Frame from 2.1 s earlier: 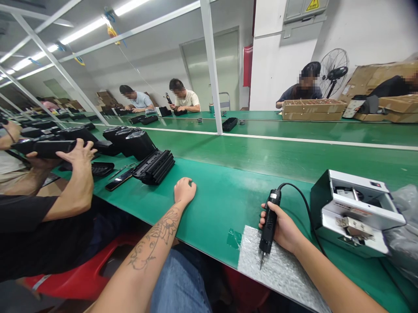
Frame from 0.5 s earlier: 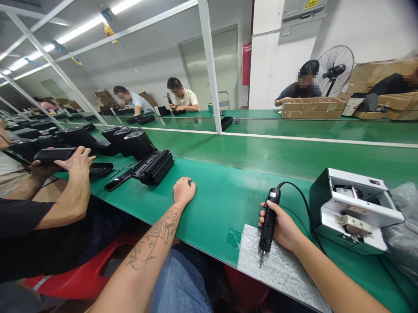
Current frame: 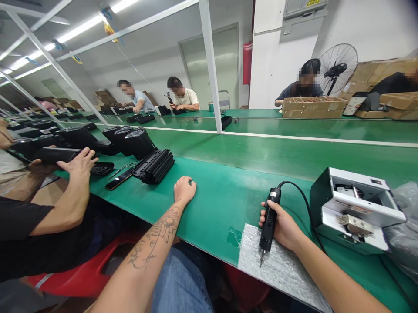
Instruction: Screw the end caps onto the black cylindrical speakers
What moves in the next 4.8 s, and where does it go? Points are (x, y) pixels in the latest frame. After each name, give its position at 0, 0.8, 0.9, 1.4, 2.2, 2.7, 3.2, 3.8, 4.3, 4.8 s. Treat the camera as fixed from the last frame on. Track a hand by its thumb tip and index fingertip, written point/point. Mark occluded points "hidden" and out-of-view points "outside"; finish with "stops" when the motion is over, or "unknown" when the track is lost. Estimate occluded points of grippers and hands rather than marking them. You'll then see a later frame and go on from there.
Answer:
black cylindrical speaker: (61, 156) (61, 156) (61, 156) (61, 156) (61, 156) (61, 156) (169, 200) (171, 204) (175, 216) (180, 214)
left hand: (192, 182)/(192, 180) (192, 182)/(192, 180) (192, 182)/(192, 180) (209, 188)/(208, 188) (245, 229)/(248, 225) (238, 233)/(242, 231) (171, 191)/(168, 184) (168, 202)/(164, 195) (178, 213)/(176, 206) (176, 221)/(155, 204)

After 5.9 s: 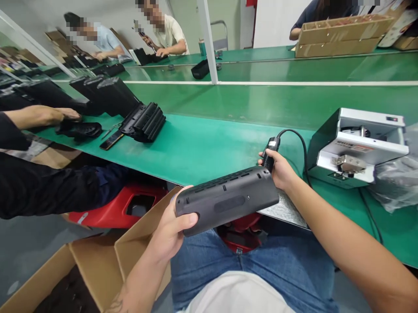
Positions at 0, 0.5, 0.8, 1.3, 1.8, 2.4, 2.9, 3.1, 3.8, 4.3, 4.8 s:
black electric screwdriver: (266, 167) (266, 165) (266, 165) (266, 166) (265, 166) (266, 166) (266, 165) (265, 165) (266, 165) (303, 143) outside
black cylindrical speaker: (227, 200) (254, 213) (268, 217) (276, 217) (280, 234) (278, 233) (276, 233) (277, 240) (282, 261) (277, 224) (283, 198)
left hand: (195, 214)/(196, 188) (215, 229)/(210, 193) (224, 232)/(220, 196) (232, 236)/(220, 192) (243, 264)/(234, 211) (241, 260)/(239, 211) (240, 263)/(237, 213) (246, 273)/(247, 228) (240, 277)/(264, 285) (239, 245)/(226, 199) (246, 206)/(230, 169)

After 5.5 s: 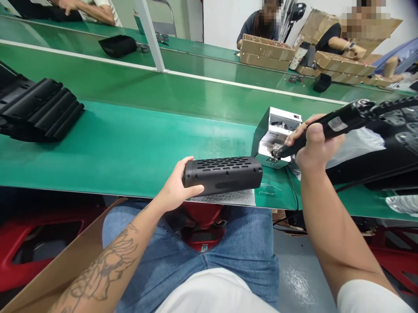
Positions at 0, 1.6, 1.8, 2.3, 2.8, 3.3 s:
black electric screwdriver: (320, 130) (347, 201) (346, 197) (320, 206) (313, 198) (307, 192)
black cylindrical speaker: (223, 175) (225, 178) (225, 180) (225, 184) stops
left hand: (203, 185)/(194, 158) (234, 191)/(234, 168) (235, 193)/(236, 170) (233, 201)/(237, 181) stops
right hand: (313, 124)/(308, 125) (379, 218)/(362, 180) (391, 205)/(364, 174) (361, 233)/(326, 191) (336, 215)/(310, 183) (343, 204)/(311, 179)

